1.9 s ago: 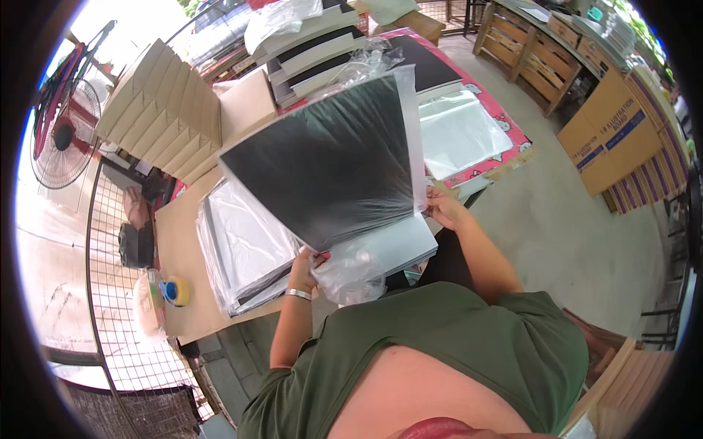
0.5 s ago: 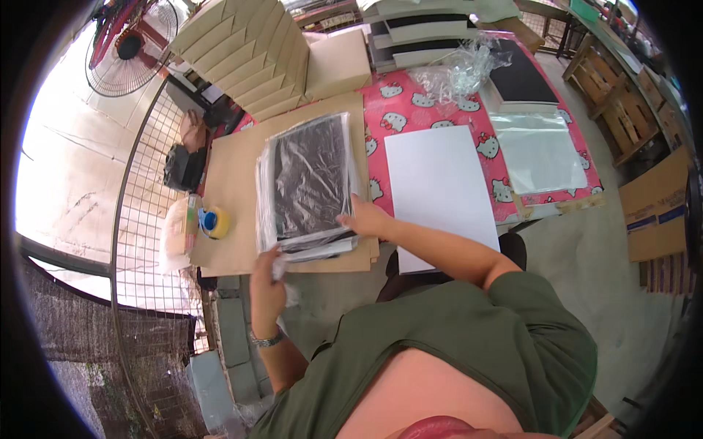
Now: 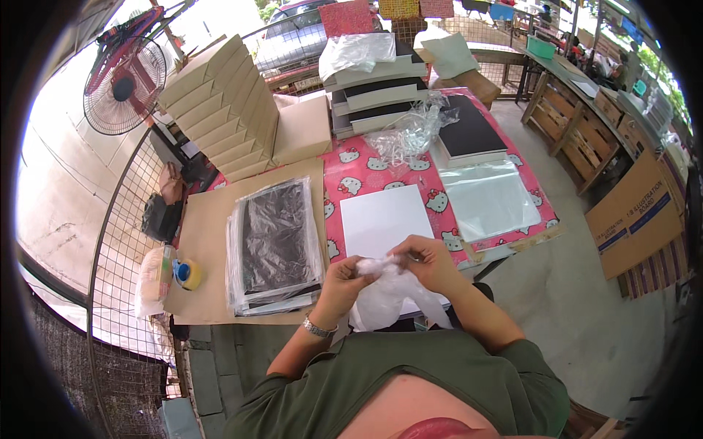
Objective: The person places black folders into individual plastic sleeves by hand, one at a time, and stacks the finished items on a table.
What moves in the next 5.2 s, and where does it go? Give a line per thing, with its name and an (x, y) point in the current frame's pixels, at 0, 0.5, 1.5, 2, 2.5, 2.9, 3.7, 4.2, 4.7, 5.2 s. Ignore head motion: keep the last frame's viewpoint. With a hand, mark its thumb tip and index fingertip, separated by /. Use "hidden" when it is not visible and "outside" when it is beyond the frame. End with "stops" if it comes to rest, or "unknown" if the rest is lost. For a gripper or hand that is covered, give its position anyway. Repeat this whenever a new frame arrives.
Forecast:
white folder board: (384, 223) (384, 223) (384, 223) (384, 223) (396, 248) (378, 205) (393, 264) (323, 243) (277, 236) (274, 239)
clear plastic sleeve: hidden (387, 274) (403, 257) (387, 212) (382, 197) (366, 153) (396, 263) (326, 243) (278, 236) (274, 239)
clear plastic sleeve: (393, 294) (390, 301) (368, 304) (360, 281) (358, 263) (285, 239) (372, 318) (301, 318) (272, 341) (381, 284)
left hand: (374, 276)/(376, 260) (372, 260)/(372, 257) (330, 284)/(334, 275) (325, 220)/(337, 223) (331, 197)/(331, 200) (288, 156)/(295, 163) (350, 311)/(350, 315) (285, 304)/(288, 298) (250, 310)/(245, 299) (356, 262)/(356, 246)
right hand: (396, 262)/(392, 253) (389, 252)/(386, 259) (447, 222)/(440, 218) (439, 186)/(431, 180) (411, 178)/(414, 178) (448, 133)/(436, 123) (443, 298)/(442, 299) (374, 294)/(371, 289) (306, 271)/(309, 274) (382, 250)/(380, 245)

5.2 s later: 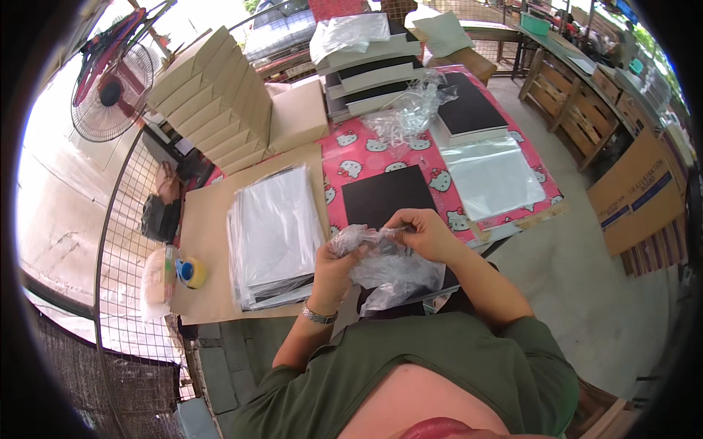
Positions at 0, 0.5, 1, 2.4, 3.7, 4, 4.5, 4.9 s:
black folder board: (388, 203) (388, 203) (388, 203) (388, 203) (379, 202) (380, 196) (375, 171) (385, 220)
clear plastic sleeve: (390, 269) (445, 268) (453, 275) (417, 191) (379, 185) (387, 194) (375, 173) (382, 218)
left hand: (363, 247)/(363, 230) (371, 222)/(367, 221) (345, 237)/(356, 230) (320, 224)/(338, 220) (295, 195)/(293, 200) (331, 254)/(331, 255) (357, 236)/(354, 232) (341, 266)/(340, 260)
right hand: (390, 233)/(387, 228) (392, 248)/(393, 227) (414, 267)/(408, 268) (440, 176)/(429, 170) (465, 175)/(454, 170) (453, 229)/(448, 218) (433, 210)/(432, 208) (436, 226)/(434, 230)

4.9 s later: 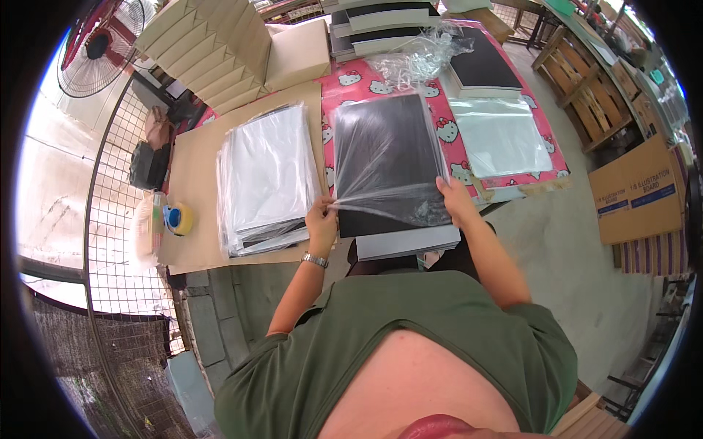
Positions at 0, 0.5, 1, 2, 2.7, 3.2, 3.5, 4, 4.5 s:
black folder board: (388, 165) (390, 198) (272, 158) (283, 171) stops
clear plastic sleeve: (388, 161) (388, 198) (273, 160) (283, 171) stops
bunch of clear plastic sleeves: hidden hidden hidden (509, 146) (450, 205) (449, 205) (440, 211) (443, 213) (441, 206)
left hand: (336, 211)/(334, 204) (319, 277)/(320, 273) (242, 208)/(226, 210) (329, 211)/(323, 205) (421, 167)/(419, 162) (422, 168)/(418, 139) (408, 168)/(410, 152) (406, 148)/(402, 138) (404, 157)/(400, 149)
right hand: (439, 177)/(437, 182) (428, 244)/(429, 227) (295, 183)/(300, 172) (488, 162)/(488, 158) (453, 165)/(451, 163) (439, 171)/(436, 162) (453, 166)/(453, 156) (452, 153)/(451, 157) (451, 137)/(448, 146)

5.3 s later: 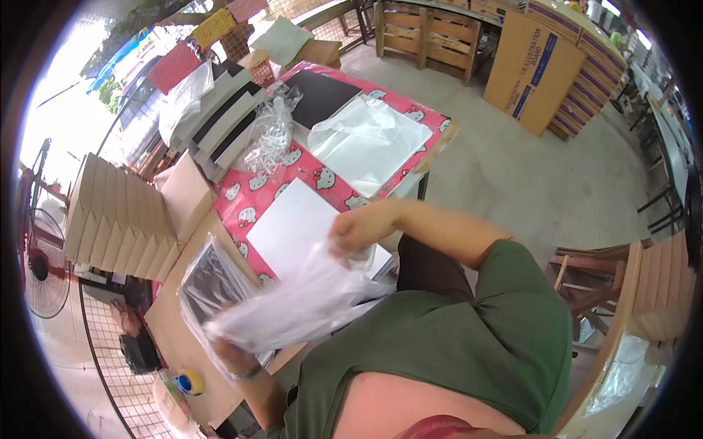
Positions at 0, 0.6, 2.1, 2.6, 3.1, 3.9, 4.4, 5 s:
white folder board: (299, 230) (299, 230) (264, 218) (326, 269) (210, 299) stops
bunch of clear plastic sleeves: (302, 307) (316, 296) (314, 308) (326, 331) (264, 351) (296, 284) (306, 300) (323, 293)
clear plastic sleeve: hidden (311, 233) (265, 215) (327, 268) (212, 298) (213, 303) stops
left hand: (233, 335)/(242, 307) (259, 286)/(264, 281) (275, 297)/(285, 293) (314, 342)/(316, 335) (226, 379)/(224, 380) (250, 269)/(246, 268) (251, 279)/(259, 273) (276, 325)/(278, 312)
right hand: (333, 250)/(332, 256) (320, 165)/(310, 164) (350, 205)/(344, 207) (403, 294)/(406, 293) (260, 307)/(263, 306) (262, 244)/(266, 244) (285, 280)/(284, 281) (315, 228)/(312, 231)

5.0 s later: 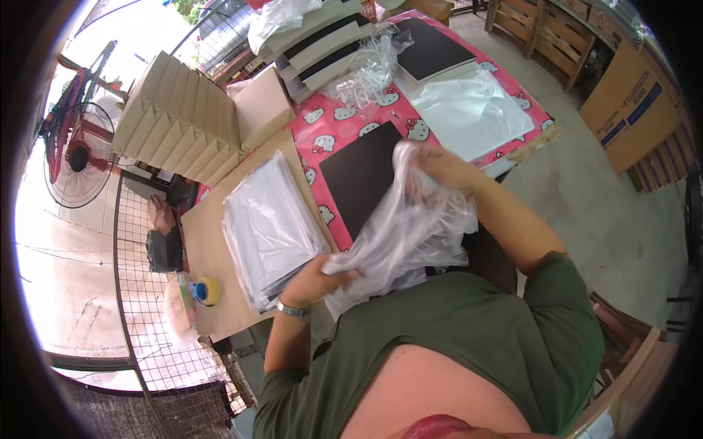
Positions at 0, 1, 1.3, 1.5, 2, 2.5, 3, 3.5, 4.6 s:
black folder board: (365, 181) (394, 209) (358, 164) (364, 157) (341, 150) (391, 221) (268, 220) (265, 213) (265, 213)
bunch of clear plastic sleeves: (395, 247) (343, 240) (280, 208) (278, 218) (354, 284) (345, 319) (308, 311) (343, 236) (352, 253)
clear plastic sleeve: (401, 214) (352, 148) (315, 100) (332, 122) (344, 148) (393, 221) (268, 220) (265, 213) (265, 213)
left hand: (331, 264)/(336, 249) (319, 170)/(320, 175) (255, 128)/(258, 137) (248, 161)/(256, 154) (336, 240)/(343, 243) (361, 303)/(357, 307) (248, 282)/(248, 285) (315, 222)/(314, 207) (297, 211)/(316, 208)
right hand: (415, 178)/(409, 180) (384, 127)/(387, 124) (363, 61)/(365, 69) (401, 63)/(390, 66) (445, 186)/(438, 182) (450, 271)/(450, 261) (302, 238)/(312, 246) (340, 202)/(328, 184) (388, 218)/(383, 224)

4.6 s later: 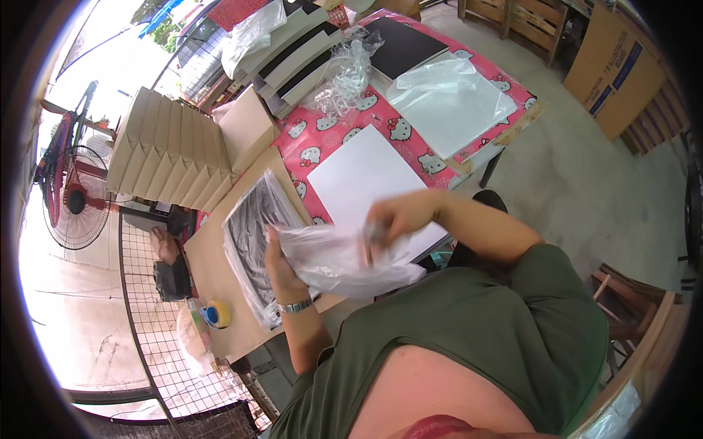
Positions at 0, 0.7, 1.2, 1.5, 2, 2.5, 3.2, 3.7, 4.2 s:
white folder board: (362, 181) (362, 181) (362, 181) (362, 181) (377, 193) (324, 202) (338, 194) (374, 227) (387, 232)
bunch of clear plastic sleeves: (341, 263) (347, 247) (359, 243) (352, 248) (351, 241) (267, 238) (361, 288) (351, 282) (339, 314)
clear plastic sleeve: hidden (346, 225) (364, 200) (346, 170) (341, 156) (302, 144) (329, 183) (365, 214) (392, 230)
left hand: (283, 231)/(303, 224) (299, 242)/(311, 230) (300, 229)/(307, 221) (296, 200)/(302, 196) (305, 174)/(309, 179) (237, 185)/(240, 189) (320, 269)/(324, 260) (364, 276)/(353, 265) (363, 316)/(361, 310)
right hand: (369, 225)/(366, 232) (400, 185)/(401, 188) (388, 151)/(388, 155) (385, 131)/(378, 127) (371, 125)/(373, 124) (368, 82)/(350, 77) (440, 197)/(431, 152) (423, 205)/(425, 197) (474, 260)/(476, 257)

